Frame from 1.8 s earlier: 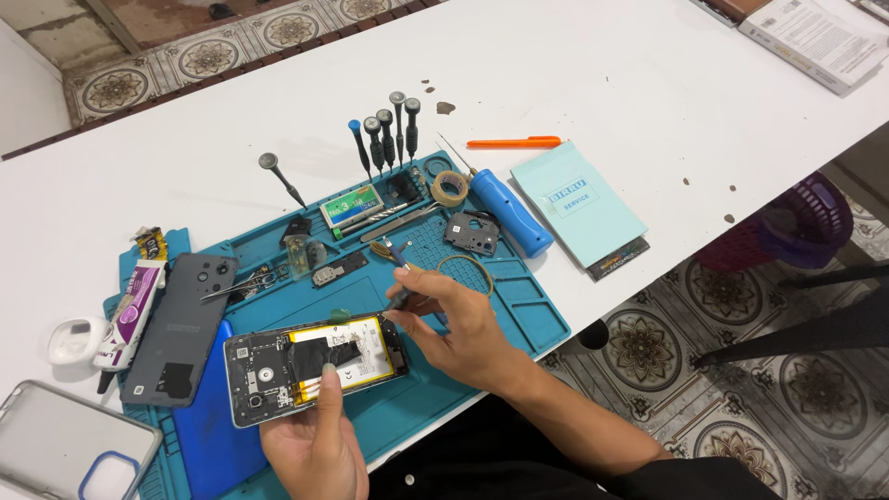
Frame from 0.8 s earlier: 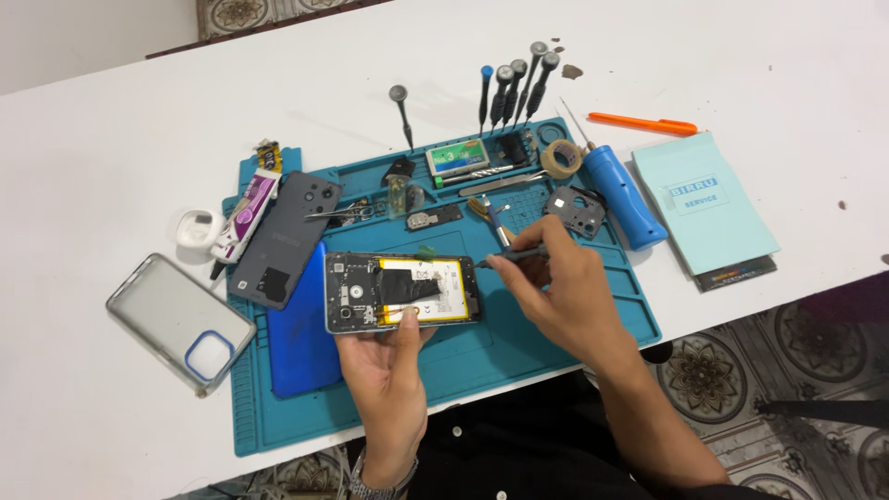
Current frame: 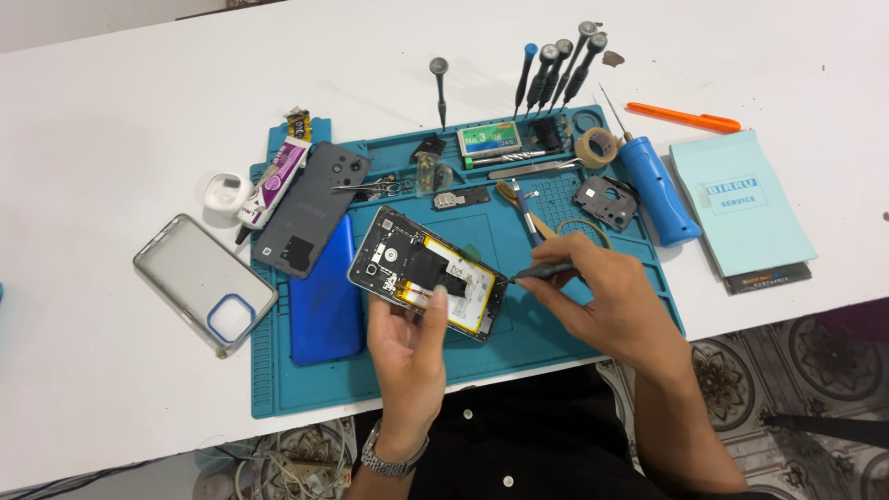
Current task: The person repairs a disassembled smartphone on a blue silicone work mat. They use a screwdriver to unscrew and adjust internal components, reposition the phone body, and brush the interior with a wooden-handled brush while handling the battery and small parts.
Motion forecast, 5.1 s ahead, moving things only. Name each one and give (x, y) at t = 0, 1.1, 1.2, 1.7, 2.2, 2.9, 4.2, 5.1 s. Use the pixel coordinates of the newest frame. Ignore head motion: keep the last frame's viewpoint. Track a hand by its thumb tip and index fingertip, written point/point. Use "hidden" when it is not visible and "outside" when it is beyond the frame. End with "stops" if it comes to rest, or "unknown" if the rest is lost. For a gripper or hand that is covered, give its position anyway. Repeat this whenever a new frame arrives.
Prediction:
opened smartphone with exposed battery: (428, 274) (429, 326) (432, 325) (456, 313) stops
dark precision screwdriver with silver cap: (546, 269) (590, 287) (628, 351) (549, 265) (775, 416) (539, 280) (556, 272) (566, 272)
dark grey phone back cover: (311, 210) (311, 210) (311, 210) (311, 210) (311, 210) (311, 210) (336, 230) (293, 281)
left hand: (437, 294)/(416, 260) (421, 371)/(339, 302) (426, 366)/(344, 302) (423, 344)/(345, 278) (301, 295)/(190, 285) (271, 329)/(182, 314) (374, 289)/(339, 277) (366, 317)/(270, 268)
right hand: (526, 288)/(539, 256) (581, 285)/(589, 223) (654, 382)/(725, 302) (549, 282)/(542, 254) (806, 429)/(770, 426) (534, 279)/(523, 256) (555, 274)/(548, 267) (551, 274)/(565, 260)

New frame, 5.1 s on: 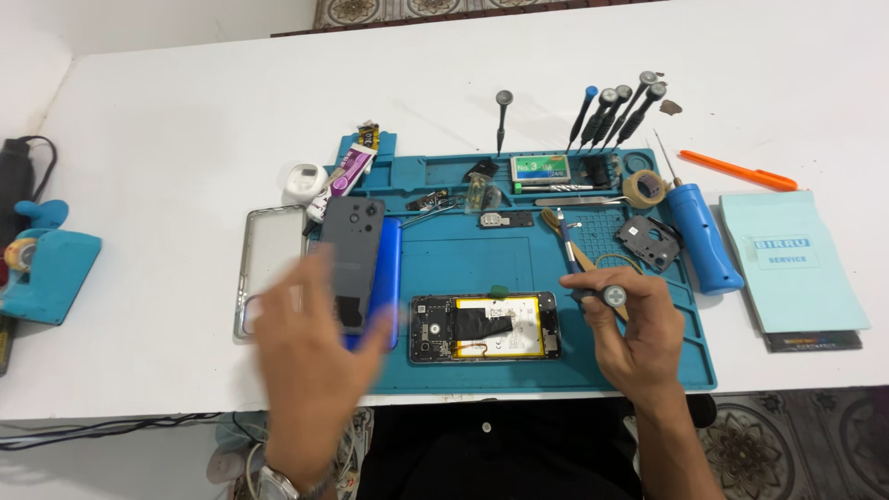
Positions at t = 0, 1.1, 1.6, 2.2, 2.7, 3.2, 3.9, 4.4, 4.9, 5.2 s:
opened smartphone with exposed battery: (483, 326) (505, 329) (521, 297) (439, 314) (429, 309) (411, 309) (410, 308) (411, 308) (386, 310) (410, 308)
dark precision screwdriver with silver cap: (600, 294) (581, 278) (666, 271) (612, 286) (615, 295) (608, 291) (659, 261) (554, 343) (559, 345) (565, 338)
wooden-handled brush: (579, 254) (579, 254) (579, 254) (579, 254) (577, 260) (562, 256) (627, 204) (481, 313) (483, 317) (489, 300)
left hand: (405, 308)/(328, 250) (496, 365)/(476, 293) (523, 372)/(418, 248) (448, 312)/(470, 262) (351, 294)/(446, 258) (359, 283)/(439, 261) (361, 282)/(444, 262) (358, 287)/(412, 246) (340, 297)/(411, 252) (362, 289)/(415, 249)
right hand: (585, 295)/(600, 283) (568, 284)/(562, 275) (612, 276)/(644, 286) (572, 281)/(595, 304) (579, 295)/(603, 265) (595, 294)/(604, 281) (639, 249)/(660, 263) (508, 339)/(522, 326) (513, 341)/(538, 337) (517, 329)/(546, 322)

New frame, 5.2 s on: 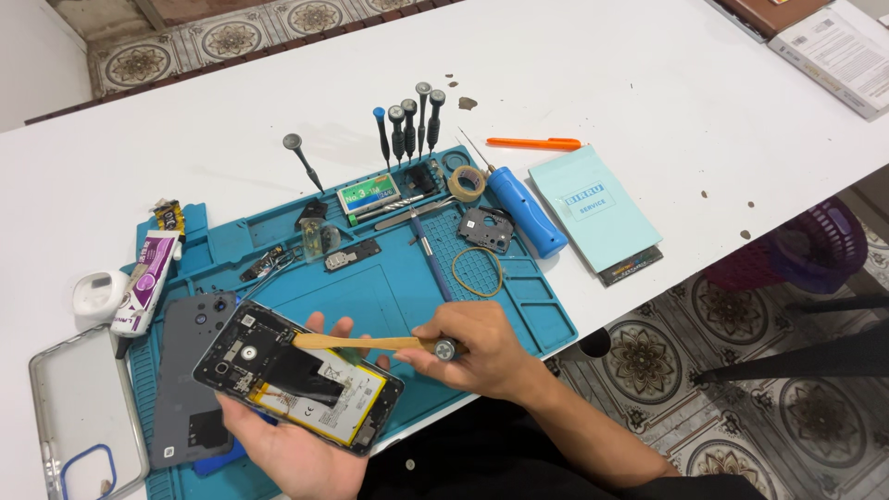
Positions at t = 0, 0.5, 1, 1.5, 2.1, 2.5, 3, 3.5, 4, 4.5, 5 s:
opened smartphone with exposed battery: (299, 376) (325, 374) (264, 394) (311, 375) (302, 370) (308, 384) (415, 379) (420, 380) stops
dark precision screwdriver with silver cap: (449, 349) (460, 337) (445, 352) (453, 341) (458, 346) (510, 315) (531, 302) (527, 304) stops
wooden-handled brush: (365, 343) (377, 323) (365, 348) (371, 327) (379, 337) (433, 275) (459, 249) (454, 256) (448, 260) stops
left hand: (217, 393)/(271, 320) (242, 386)/(322, 316) (181, 438)/(218, 340) (229, 396)/(289, 318) (218, 388)/(306, 311) (299, 391)/(353, 316) (412, 367)/(424, 321) (415, 371)/(428, 325) (418, 374)/(427, 327) (427, 379)/(428, 326) (437, 390)/(428, 328)
right hand: (402, 360)/(427, 341) (413, 346)/(433, 327) (403, 363)/(425, 354) (408, 349)/(427, 336) (413, 351)/(430, 339) (463, 298)/(473, 301) (485, 280)/(494, 295) (482, 286)/(491, 300) stops

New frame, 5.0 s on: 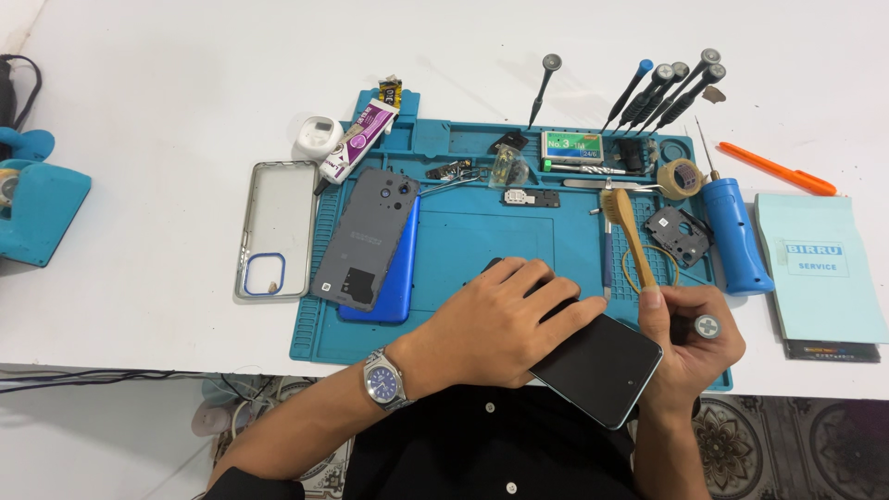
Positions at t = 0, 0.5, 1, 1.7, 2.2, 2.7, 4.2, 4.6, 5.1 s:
opened smartphone with exposed battery: (568, 343) (566, 342) (566, 342) (565, 343) (566, 343) (564, 342) (556, 291) (472, 297) (455, 308)
dark precision screwdriver with silver cap: (697, 328) (696, 327) (696, 326) (695, 326) (695, 326) (693, 327) (692, 328) (624, 335) (598, 330)
wooden-handled brush: (635, 244) (633, 244) (633, 243) (632, 245) (631, 244) (630, 243) (627, 248) (550, 287) (524, 287)
left hand: (573, 360)/(599, 299) (569, 359)/(600, 300) (570, 362)/(597, 300) (570, 365)/(596, 302) (574, 372)/(596, 300) (569, 367)/(596, 301) (554, 317)/(572, 248) (448, 258)/(511, 257) (400, 264)/(490, 265)
right hand: (652, 288)/(656, 300) (652, 288)/(655, 300) (652, 288)/(654, 300) (651, 288)/(654, 300) (651, 287)/(653, 301) (649, 286)/(653, 300) (646, 290)/(651, 299) (577, 311)/(589, 311) (553, 317)/(572, 323)

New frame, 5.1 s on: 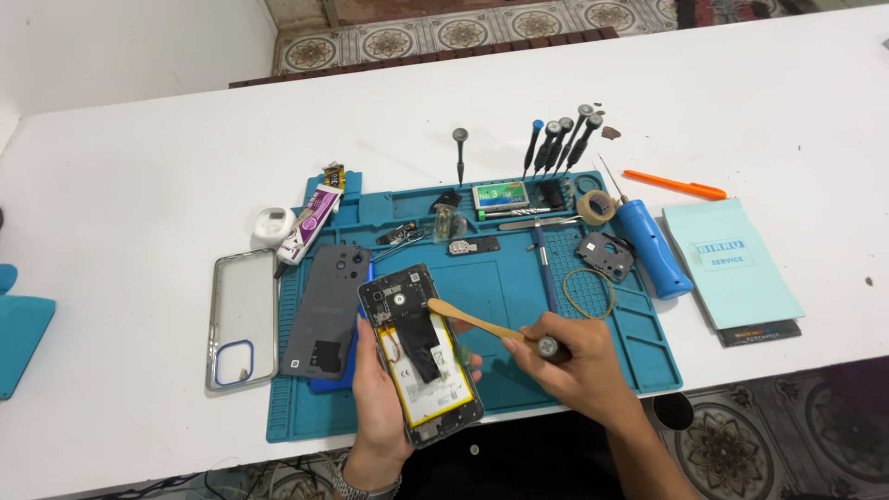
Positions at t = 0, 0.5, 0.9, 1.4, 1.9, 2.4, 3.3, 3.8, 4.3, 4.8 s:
opened smartphone with exposed battery: (421, 354) (441, 363) (456, 373) (459, 382) (459, 381) (443, 368) (444, 365) (358, 364) (344, 390) (348, 392)
dark precision screwdriver with silver cap: (553, 350) (556, 348) (560, 344) (560, 350) (553, 362) (543, 368) (545, 371) (545, 394) (559, 333) (531, 368)
wooden-handled brush: (482, 324) (487, 320) (496, 310) (490, 318) (478, 340) (472, 352) (470, 352) (472, 400) (501, 299) (469, 347)
left hand: (364, 324)/(445, 309) (385, 322)/(468, 319) (403, 330)/(485, 334) (405, 337)/(478, 326) (392, 337)/(476, 320) (365, 329)/(475, 328) (364, 328)/(467, 316) (281, 379)/(339, 300) (255, 406)/(315, 326) (270, 391)/(325, 331)
right hand: (512, 346)/(530, 348) (517, 344)/(534, 347) (524, 335)/(545, 342) (518, 342)/(537, 348) (509, 361)/(528, 365) (503, 371)/(518, 370) (503, 372)/(518, 368) (502, 405)/(524, 398) (524, 316)/(538, 324) (498, 363)/(513, 359)

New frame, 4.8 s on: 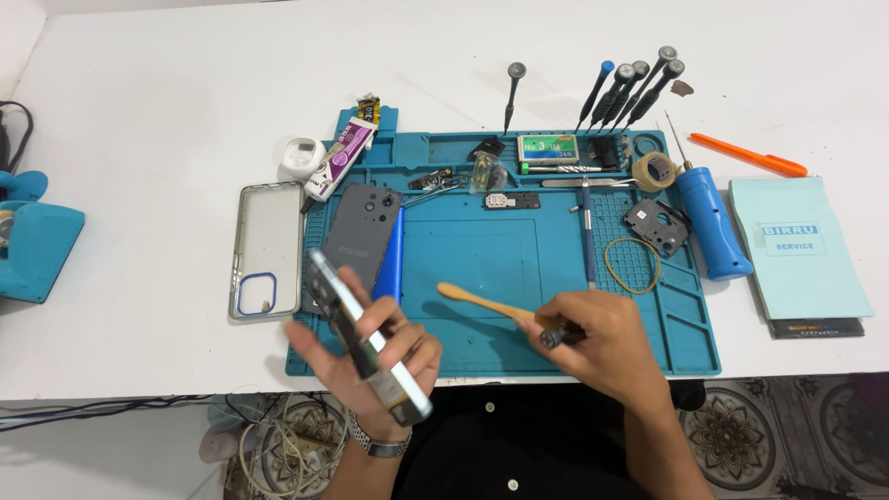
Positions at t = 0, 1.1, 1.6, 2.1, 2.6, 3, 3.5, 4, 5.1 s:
opened smartphone with exposed battery: (367, 336) (386, 296) (384, 295) (387, 295) (390, 295) (425, 290) (426, 303) (429, 312) (509, 297)
dark precision screwdriver with silver cap: (558, 335) (585, 328) (585, 330) (580, 360) (586, 341) (582, 294) (586, 284) (564, 300) (623, 286)
dark grey phone back cover: (357, 244) (357, 244) (357, 244) (357, 244) (357, 244) (357, 244) (357, 244) (357, 244) (415, 243)
wooden-handled brush: (495, 306) (512, 305) (509, 306) (497, 348) (500, 308) (532, 268) (519, 278) (514, 271) (575, 248)
left hand: (289, 326)/(347, 272) (303, 303)/(372, 237) (312, 300)/(370, 238) (314, 299)/(371, 239) (317, 296)/(380, 238) (413, 328)/(407, 241) (424, 356)/(362, 269) (436, 365)/(402, 280) (490, 334)/(451, 258)
right hand: (523, 325)/(540, 323) (534, 322)/(567, 327) (530, 321)/(566, 331) (524, 366)/(561, 357) (534, 326)/(567, 331) (548, 286)/(580, 299) (555, 282)/(578, 285) (538, 299)/(548, 285) (614, 279)/(613, 269)

